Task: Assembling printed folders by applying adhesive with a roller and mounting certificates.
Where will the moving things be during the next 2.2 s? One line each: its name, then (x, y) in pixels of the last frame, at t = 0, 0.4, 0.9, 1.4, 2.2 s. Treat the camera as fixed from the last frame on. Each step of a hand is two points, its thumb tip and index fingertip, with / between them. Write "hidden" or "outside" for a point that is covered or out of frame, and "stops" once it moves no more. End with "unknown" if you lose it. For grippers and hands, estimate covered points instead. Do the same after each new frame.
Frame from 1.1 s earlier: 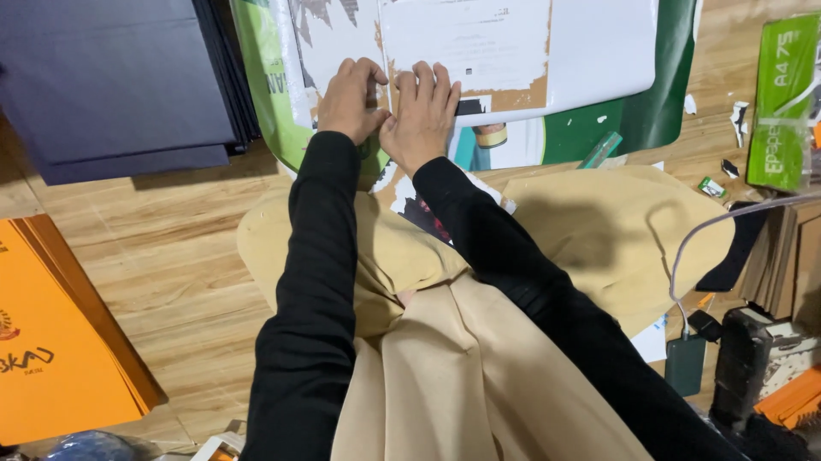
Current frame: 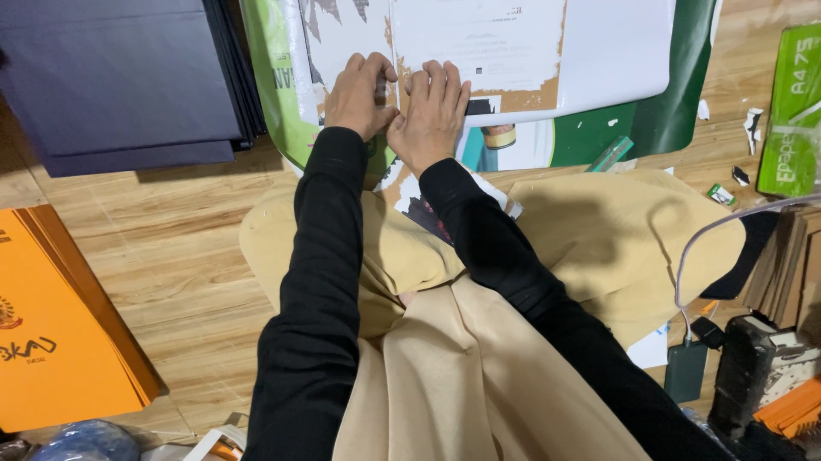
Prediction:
torn cardboard piece with red and black print: (427, 207) (427, 207) (427, 207) (427, 207) (444, 201)
right hand: (407, 117)/(413, 86) (406, 117)/(410, 88) (406, 118)/(412, 86) (407, 118)/(411, 92) (441, 190)/(456, 163)

